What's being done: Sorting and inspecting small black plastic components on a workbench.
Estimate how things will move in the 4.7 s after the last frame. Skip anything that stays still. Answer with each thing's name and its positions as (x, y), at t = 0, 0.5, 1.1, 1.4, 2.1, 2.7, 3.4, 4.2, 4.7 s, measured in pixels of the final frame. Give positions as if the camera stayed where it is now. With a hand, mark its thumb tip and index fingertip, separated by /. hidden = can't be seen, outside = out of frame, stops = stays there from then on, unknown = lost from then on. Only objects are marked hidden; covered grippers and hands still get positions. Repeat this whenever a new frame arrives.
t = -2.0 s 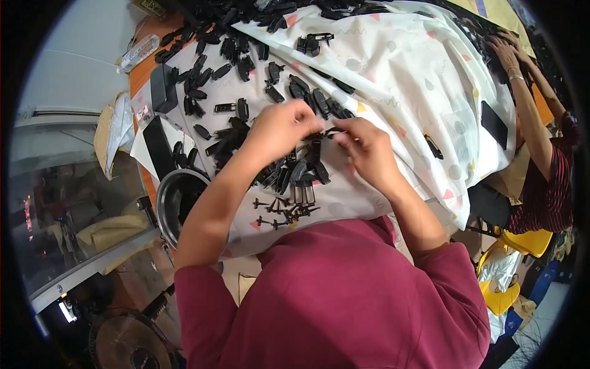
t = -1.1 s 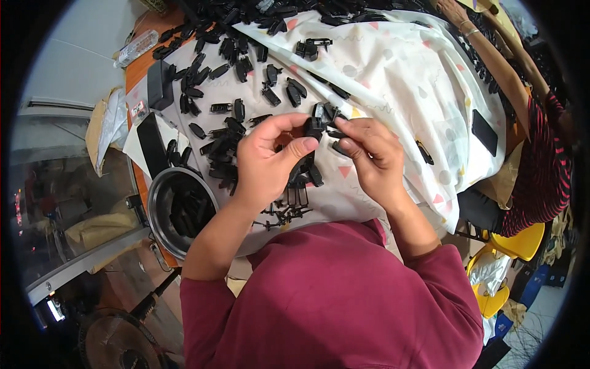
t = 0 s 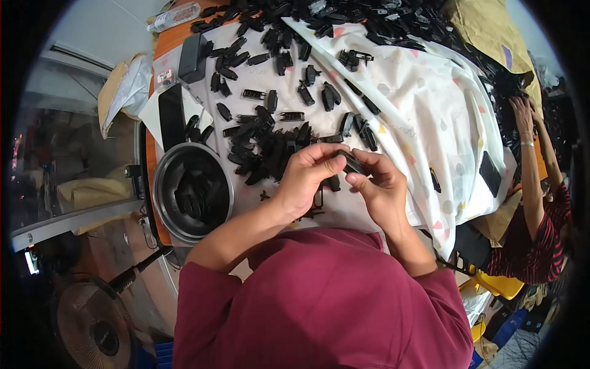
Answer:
black plastic clip: (351, 162) (363, 161) (363, 161) (363, 161) hidden hidden hidden hidden hidden
black plastic clip: (306, 94) (299, 104) (270, 104) (289, 111) (342, 151) (358, 153) (367, 139) hidden hidden
black plastic slotted frame: (317, 198) (317, 198) (317, 198) (315, 184) (364, 153) (377, 158) hidden hidden hidden
left hand: (340, 158)/(346, 147) (298, 94)/(307, 89) (283, 117)/(259, 120) (290, 113)/(290, 110) (343, 158)/(341, 135) (353, 165)/(349, 138) (355, 136)/(359, 125) (295, 168)/(294, 160) (297, 164)/(303, 145)
right hand: (346, 177)/(353, 151) (394, 151)/(393, 141) (350, 173)/(344, 152) (334, 186)/(327, 182) (360, 158)/(358, 135) (376, 161)/(380, 137) (362, 154)/(367, 135) (320, 180)/(321, 177) (339, 157)/(347, 147)

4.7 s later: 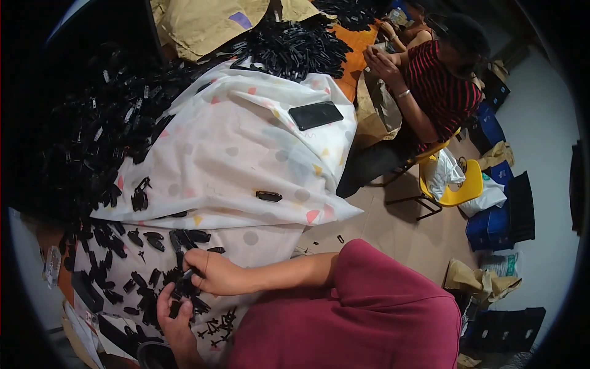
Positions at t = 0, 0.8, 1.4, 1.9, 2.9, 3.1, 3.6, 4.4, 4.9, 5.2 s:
black plastic clip: (184, 284) (177, 282) (177, 271) hidden hidden hidden hidden hidden hidden hidden
black plastic clip: hidden hidden hidden hidden hidden hidden (202, 286) (193, 287) (187, 287) (190, 297)
left hand: (183, 302)/(175, 286) (183, 292)/(166, 279) (167, 281)/(161, 268) (179, 361)/(162, 357) (184, 289)/(176, 279) (191, 288)/(193, 277) (209, 292)/(198, 276) (204, 285)/(194, 270) (195, 291)/(184, 282) (195, 299)/(181, 288)
right hand: (192, 274)/(186, 265) (190, 279)/(172, 271) (185, 275)/(174, 258) (219, 276)/(208, 271) (268, 131)/(264, 119) (215, 213)/(206, 194) (237, 224)/(228, 212) (264, 134)/(261, 112) (203, 289)/(184, 278) (208, 296)/(184, 288)

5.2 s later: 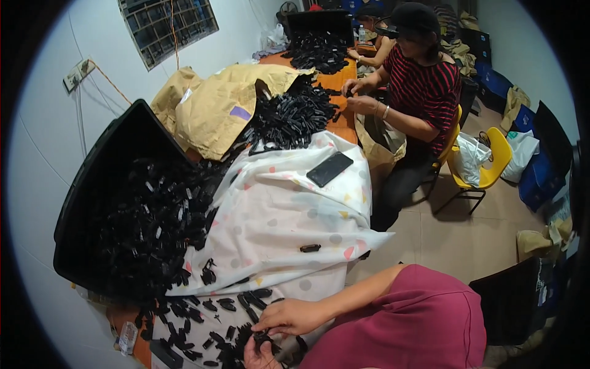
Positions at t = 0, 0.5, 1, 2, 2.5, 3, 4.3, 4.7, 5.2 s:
black plastic clip: (260, 339) (258, 327) (288, 335) hidden hidden hidden hidden hidden hidden
black plastic clip: hidden hidden hidden (257, 332) (257, 333) (256, 334) (265, 346) hidden hidden
left hand: (266, 342)/(254, 335) (269, 331)/(250, 325) (281, 341)/(275, 332) (258, 335)/(245, 325) (268, 335)/(252, 332) (266, 336)/(249, 334) (258, 358)/(256, 347) (238, 360)/(239, 357) (262, 341)/(253, 338)
right hand: (274, 334)/(252, 329) (279, 319)/(255, 321) (296, 337)/(288, 329) (255, 313)/(251, 315) (258, 322)/(260, 324) (255, 320)/(259, 321) (273, 346)/(268, 340) (270, 327)/(263, 324) (268, 313)/(261, 305)

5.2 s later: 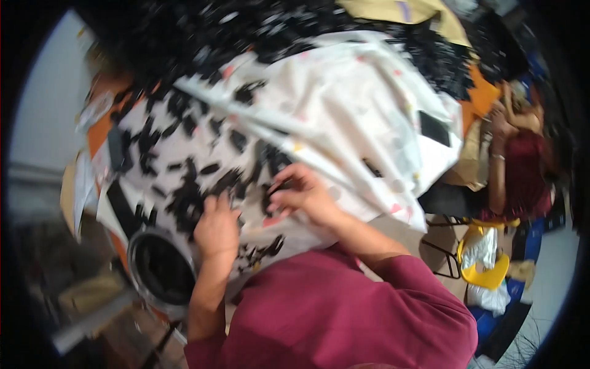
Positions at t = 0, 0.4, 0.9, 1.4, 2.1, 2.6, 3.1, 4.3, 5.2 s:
black plastic clip: hidden hidden (242, 196) (249, 207) (166, 268) hidden hidden hidden hidden
black plastic clip: hidden hidden hidden hidden hidden (268, 194) (245, 213) hidden hidden
left hand: (234, 211)/(227, 201) (223, 214)/(217, 207) (244, 208)/(234, 190) (251, 217)/(247, 198) (174, 262)/(160, 254) (219, 212)/(208, 204) (240, 226)/(228, 203) (219, 194)/(215, 195) (254, 198)/(238, 183)
right hand: (277, 193)/(275, 177) (264, 191)/(266, 181) (260, 189)/(259, 184) (258, 200)/(265, 205) (263, 215)/(249, 205) (269, 196)/(267, 171) (256, 220)/(247, 200) (236, 184)/(232, 182) (265, 167)/(257, 167)

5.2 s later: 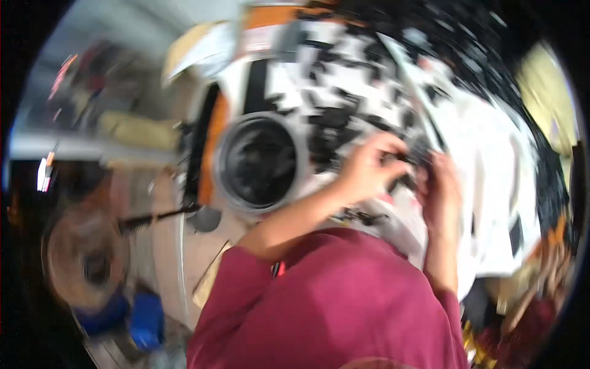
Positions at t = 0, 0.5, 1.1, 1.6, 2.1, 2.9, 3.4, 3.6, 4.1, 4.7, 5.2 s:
black plastic clip: (404, 171) (400, 177) (392, 178) (393, 189) (390, 187) (390, 187) hidden hidden hidden hidden hidden
black plastic clip: hidden hidden hidden hidden (360, 156) (283, 138) (289, 146) (292, 147) (354, 159) (380, 169) (383, 177)
left hand: (406, 173)/(405, 152) (399, 184)/(398, 165) (390, 165)/(396, 162) (366, 183)/(367, 170) (362, 163)/(353, 163) (276, 135)/(281, 132) (272, 138)/(278, 139) (270, 136)/(279, 139) (357, 170)/(352, 150) (379, 182)/(372, 162) (381, 185)/(383, 165)
right hand: (436, 161)/(427, 155) (421, 177)/(415, 180) (395, 185)/(397, 178) (405, 182)/(409, 173) (431, 132)/(432, 125) (412, 164)/(411, 152) (345, 162)/(346, 145) (340, 163)/(333, 148) (380, 144)/(386, 115) (395, 183)/(394, 165) (391, 191)/(395, 174)

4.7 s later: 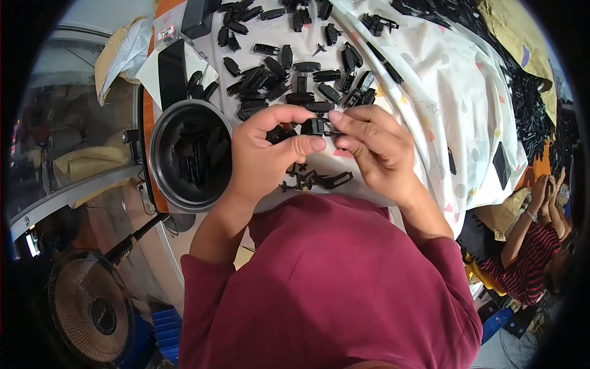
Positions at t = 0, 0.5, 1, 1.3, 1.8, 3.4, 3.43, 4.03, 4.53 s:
white patterned cloth: (426, 109) (426, 109) (426, 109) (426, 109) (426, 109) (426, 109) (426, 109) (426, 109) (423, 96)
black plastic clip: (316, 126) (324, 134) (315, 152) (210, 146) hidden hidden hidden hidden hidden
left hand: (320, 142)/(306, 120) (325, 144)/(319, 120) (297, 158)/(309, 140) (221, 150)/(214, 138) (270, 126)/(269, 106) (335, 66)/(337, 57) (351, 61)/(355, 55) (319, 38)/(335, 26) (397, 34)/(396, 14)
right hand: (340, 138)/(333, 117) (340, 147)/(338, 126) (315, 170)/(313, 147) (301, 164)/(296, 134) (359, 123)/(358, 96) (374, 36)/(362, 21) (374, 34)/(362, 19) (423, 43)/(427, 28) (443, 49)/(449, 38)

